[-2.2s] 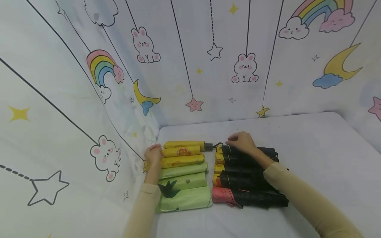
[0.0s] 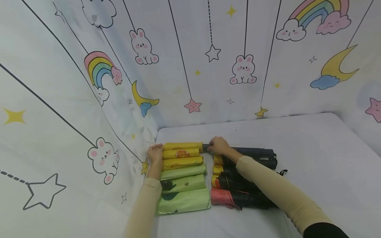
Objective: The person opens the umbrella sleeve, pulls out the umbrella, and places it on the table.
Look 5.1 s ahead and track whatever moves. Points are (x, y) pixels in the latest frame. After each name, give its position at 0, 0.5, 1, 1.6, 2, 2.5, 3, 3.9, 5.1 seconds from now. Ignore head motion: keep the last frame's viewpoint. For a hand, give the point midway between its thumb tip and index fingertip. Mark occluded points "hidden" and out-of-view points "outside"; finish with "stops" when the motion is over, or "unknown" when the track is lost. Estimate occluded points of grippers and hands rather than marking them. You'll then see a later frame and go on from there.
black folded umbrella with yellow tip: (206, 148) (204, 140) (202, 138) (203, 138) (204, 138) (205, 137) (208, 137) (211, 137) (216, 137)
right hand: (210, 148) (207, 140) (204, 136) (208, 135) (210, 134) (214, 134) (218, 133) (224, 133) (232, 132)

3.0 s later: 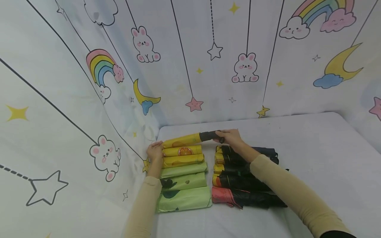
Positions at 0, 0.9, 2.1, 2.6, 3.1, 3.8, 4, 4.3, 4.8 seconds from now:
black folded umbrella with yellow tip: (209, 136) (212, 136) (217, 136) (219, 136) (222, 136) (223, 136) (224, 136) (227, 136) (232, 136)
right hand: (219, 132) (225, 132) (234, 131) (236, 131) (241, 131) (245, 132) (247, 132) (251, 132) (259, 133)

